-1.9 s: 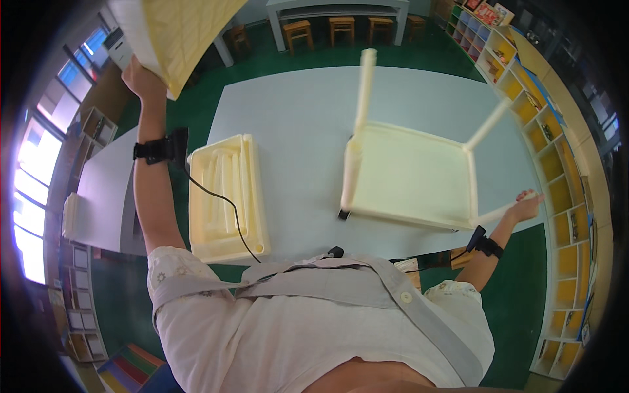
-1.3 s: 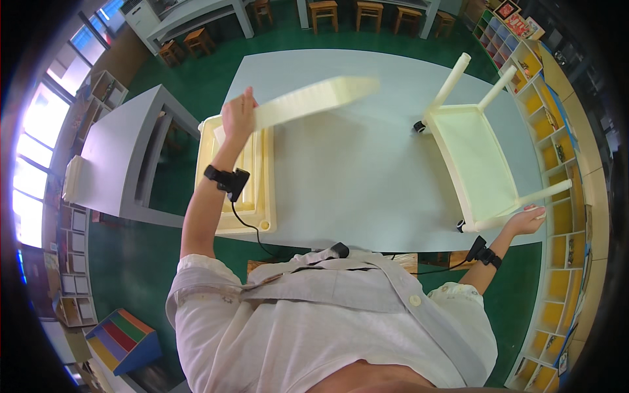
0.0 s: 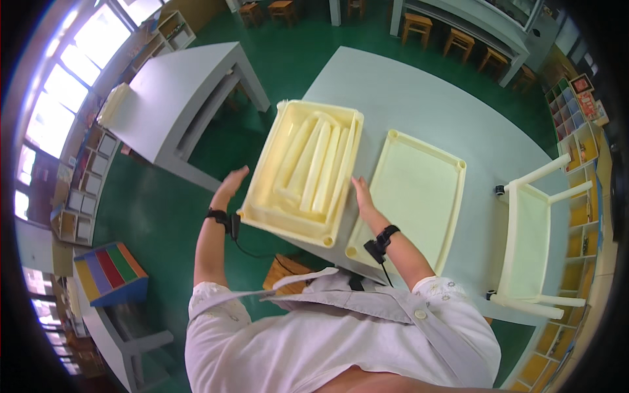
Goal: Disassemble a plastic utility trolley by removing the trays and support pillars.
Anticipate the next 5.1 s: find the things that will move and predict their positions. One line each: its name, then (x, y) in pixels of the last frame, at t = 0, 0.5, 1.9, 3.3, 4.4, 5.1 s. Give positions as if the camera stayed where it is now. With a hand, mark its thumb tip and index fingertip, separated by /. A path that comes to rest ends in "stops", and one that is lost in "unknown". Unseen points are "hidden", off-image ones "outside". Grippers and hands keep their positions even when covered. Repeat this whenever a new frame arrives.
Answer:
flat cream plastic tray: (411, 208) (411, 208) (409, 215) (308, 182) hidden hidden
stack of cream trays holding tubes: (304, 171) (307, 171) (411, 204) (306, 175) (319, 181) (319, 181)
cream wheeled base tray: (526, 246) (526, 246) (526, 246) (526, 246) (499, 227) (435, 194)
cream support pillar: (529, 308) (529, 308) (529, 308) (529, 308) (475, 250) (387, 221)
cream support pillar: (562, 301) (562, 301) (562, 301) (562, 301) (541, 294) (502, 273)
cream support pillar: (571, 193) (571, 193) (571, 193) (571, 193) (562, 183) (518, 151)
cream support pillar: (540, 173) (540, 173) (540, 173) (540, 173) (507, 124) (432, 85)
left hand: (250, 164)/(245, 169) (265, 173)/(267, 173) (356, 200)/(350, 194) (253, 184)/(257, 180) (447, 252)/(461, 239) (408, 240)/(395, 235)
right hand: (354, 176)/(357, 174) (347, 180)/(352, 176) (459, 231)/(452, 221) (373, 204)/(375, 193) (476, 243)/(478, 242) (411, 247)/(414, 227)

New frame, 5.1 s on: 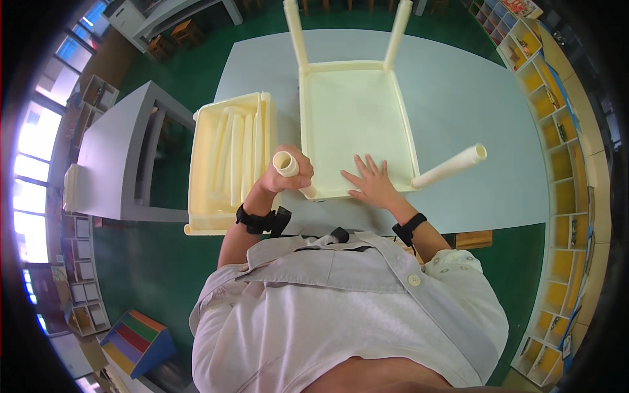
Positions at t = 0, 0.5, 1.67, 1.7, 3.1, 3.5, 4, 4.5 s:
cream wheeled base tray: (355, 128) (355, 128) (355, 128) (355, 128) (380, 125) (380, 155) (366, 157) (366, 157)
cream support pillar: (292, 171) (285, 172) (194, 159) (197, 160) hidden hidden hidden hidden
cream support pillar: (450, 166) (450, 166) (450, 166) (450, 166) (373, 184) (287, 165) (269, 161) (263, 175)
cream support pillar: (398, 33) (398, 33) (398, 33) (398, 33) (489, 106) (491, 205) (476, 210) (476, 210)
cream support pillar: (296, 32) (296, 32) (296, 32) (296, 32) (420, 44) (470, 98) (459, 97) (459, 97)
left hand: (309, 178)/(294, 179) (310, 178)/(295, 179) (194, 161)/(185, 161) (196, 165)/(188, 163) (375, 204)/(376, 195) (311, 186)/(304, 188) (293, 186)/(286, 184) (289, 180)/(284, 186)
right hand: (352, 189)/(346, 170) (345, 199)/(338, 178) (348, 201)/(337, 180) (349, 201)/(338, 180) (392, 177)/(382, 172) (365, 174)/(365, 152) unknown

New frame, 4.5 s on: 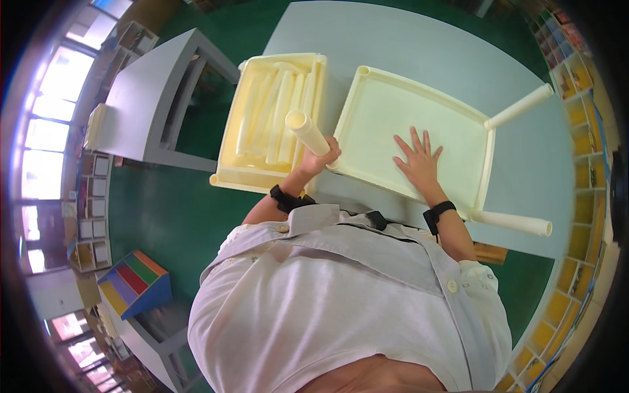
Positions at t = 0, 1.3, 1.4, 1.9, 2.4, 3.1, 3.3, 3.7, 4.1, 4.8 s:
cream wheeled base tray: (415, 142) (422, 126) (433, 123) (403, 118) (391, 117) (391, 117) (391, 117) (391, 117) (391, 114) (439, 132)
cream support pillar: (512, 222) (499, 212) (478, 203) (351, 165) (314, 156) (285, 142) (271, 82) (297, 103) (297, 116) (297, 116)
cream support pillar: (520, 106) (533, 121) (542, 143) (503, 172) (474, 190) (474, 190) (474, 190) (474, 190) (472, 190) (377, 147)
left hand: (336, 147)/(329, 152) (373, 148)/(397, 140) (386, 156)/(407, 142) (368, 187)/(358, 181) (339, 161)/(333, 165) (324, 138)/(320, 147) (282, 78)/(280, 82) (322, 111)/(308, 86) (473, 211)/(472, 199) (397, 171)/(384, 167)
right hand: (396, 157)/(398, 135) (525, 221)/(501, 194) (488, 209)/(471, 182) (401, 152)/(399, 130) (383, 155)/(385, 134) (382, 151)/(384, 131) (380, 152)/(382, 132) (494, 217)/(490, 202) (433, 147)/(430, 130) (430, 174)/(434, 174)

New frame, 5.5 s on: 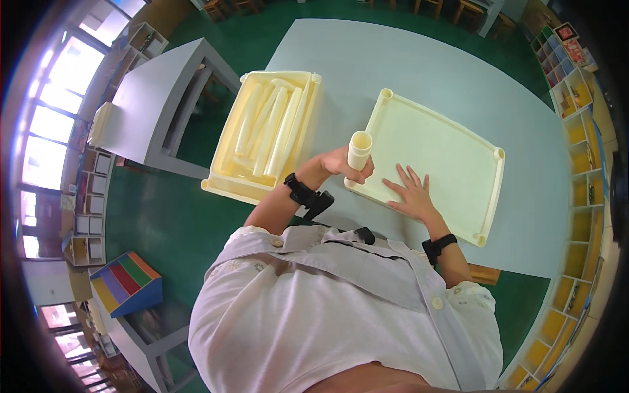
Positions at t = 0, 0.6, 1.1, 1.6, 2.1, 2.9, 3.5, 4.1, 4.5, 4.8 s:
cream wheeled base tray: (430, 165) (430, 165) (430, 165) (427, 153) (419, 126) (400, 160) stops
cream support pillar: (358, 156) (304, 100) (283, 113) hidden hidden hidden hidden hidden hidden hidden
black and white caster wheel: hidden hidden hidden hidden (333, 63) (318, 174) (321, 180) (324, 174) (326, 168) (328, 164)
black and white caster wheel: hidden hidden hidden hidden (515, 138) (461, 219) (456, 223) stops
left hand: (362, 173)/(357, 168) (311, 109)/(311, 120) (308, 112)/(293, 94) (369, 74)/(377, 85) (311, 89)/(327, 82) (320, 158)/(329, 155) (316, 189)/(316, 183) (315, 190)/(316, 184) (310, 184)/(311, 180) (346, 175)/(330, 173)
right hand: (389, 202)/(387, 179) (387, 203)/(386, 180) (433, 178)/(439, 160) (507, 154)/(495, 154) (511, 162)/(499, 149) (458, 213)/(452, 207) (368, 182)/(364, 163) (362, 189)/(355, 173) unknown

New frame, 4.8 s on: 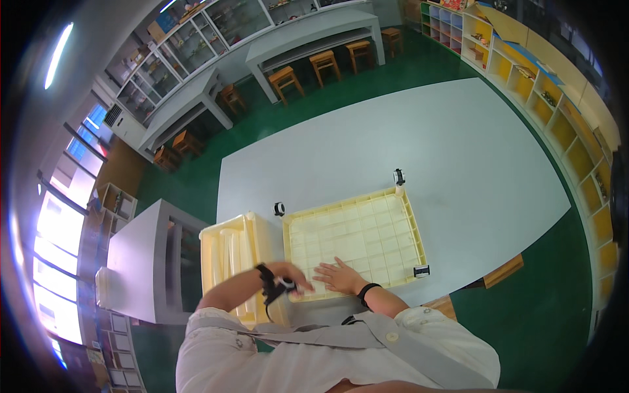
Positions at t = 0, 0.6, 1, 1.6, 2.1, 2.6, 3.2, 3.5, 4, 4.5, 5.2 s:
black and white caster wheel: (289, 285) (252, 287) (228, 287) stops
black and white caster wheel: (422, 271) (422, 271) (422, 271) (426, 271) (430, 275) (433, 266) (406, 248) (388, 236) (242, 257) (219, 274) (219, 274)
black and white caster wheel: (399, 178) (399, 178) (399, 178) (399, 178) (399, 178) (399, 178) (399, 178) (399, 178) (399, 178) (401, 176) (432, 241)
left hand: (307, 287)/(296, 290) (234, 273)/(224, 259) (356, 285)/(360, 265) (369, 279)/(375, 263) (369, 281)/(376, 265) (369, 281)/(375, 265) (369, 280)/(376, 264) (368, 275)/(371, 255) (247, 262)/(241, 259) (292, 284)/(286, 264) (307, 252)/(310, 252)

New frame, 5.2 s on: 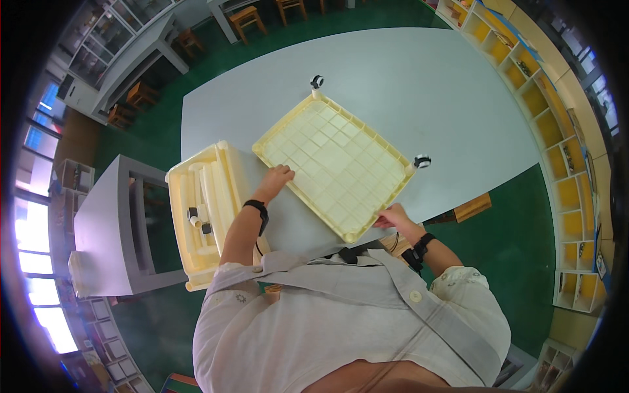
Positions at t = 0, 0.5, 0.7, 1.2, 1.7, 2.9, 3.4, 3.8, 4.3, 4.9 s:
black and white caster wheel: (421, 162) (407, 188) (405, 188) (383, 217) (316, 240) (281, 221) (279, 221) (277, 222) (276, 224) (211, 170)
left hand: (289, 178)/(292, 177) (287, 197)/(275, 186) (304, 221)/(292, 213) (273, 191)/(270, 184) (280, 142)/(280, 138) (286, 227)/(286, 224) (285, 227)/(283, 225) (289, 225)/(286, 224) (279, 230)/(278, 227) (225, 174)/(209, 175)
right hand: (378, 209)/(378, 213) (359, 183)/(360, 183) (377, 138)/(378, 128) (370, 185)/(371, 186) (329, 235)/(329, 232) (333, 200)/(326, 181) unknown

